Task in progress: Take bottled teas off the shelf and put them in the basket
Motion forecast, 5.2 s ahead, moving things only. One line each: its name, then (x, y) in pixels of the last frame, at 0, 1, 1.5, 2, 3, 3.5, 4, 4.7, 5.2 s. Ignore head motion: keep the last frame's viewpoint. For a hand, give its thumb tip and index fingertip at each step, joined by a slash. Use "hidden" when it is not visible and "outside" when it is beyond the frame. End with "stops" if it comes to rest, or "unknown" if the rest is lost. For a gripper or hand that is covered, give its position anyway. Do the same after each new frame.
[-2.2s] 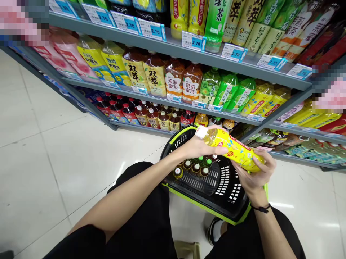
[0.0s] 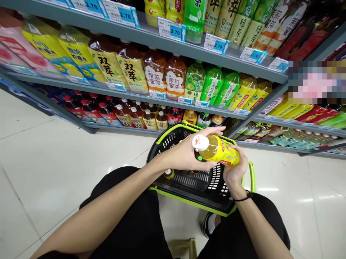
yellow-label tea bottle with white cap: (217, 150) (212, 144) (209, 153) (207, 155) (186, 179) (182, 179) (178, 177) stops
red-label iced tea bottle with red cap: hidden hidden hidden hidden hidden outside outside outside (131, 33)
left hand: (216, 168)/(228, 130) (213, 157)/(216, 126) (211, 171)/(225, 140) (208, 178)/(227, 151) (181, 185)/(191, 178) (180, 179)/(181, 179) unknown
right hand: (241, 151)/(231, 149) (229, 151)/(223, 144) (212, 155)/(206, 156) (209, 156)/(203, 156) (211, 162)/(212, 165) (212, 165)/(212, 169) (212, 167)/(210, 170) (207, 162)/(204, 165) (206, 161)/(203, 164)

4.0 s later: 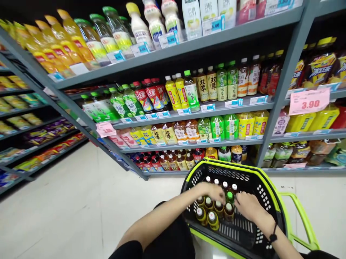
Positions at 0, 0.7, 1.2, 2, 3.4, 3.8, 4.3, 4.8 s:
red-label iced tea bottle with red cap: (143, 98) (145, 97) (166, 120) (212, 170) (215, 172) (214, 171) (216, 172) (213, 170)
right hand: (237, 197)/(238, 203) (232, 193)/(231, 198) (230, 192)/(229, 196) (210, 189)/(215, 178) (217, 188)/(215, 178) (215, 190)/(222, 174) (219, 186)/(226, 172) (218, 186)/(216, 179)

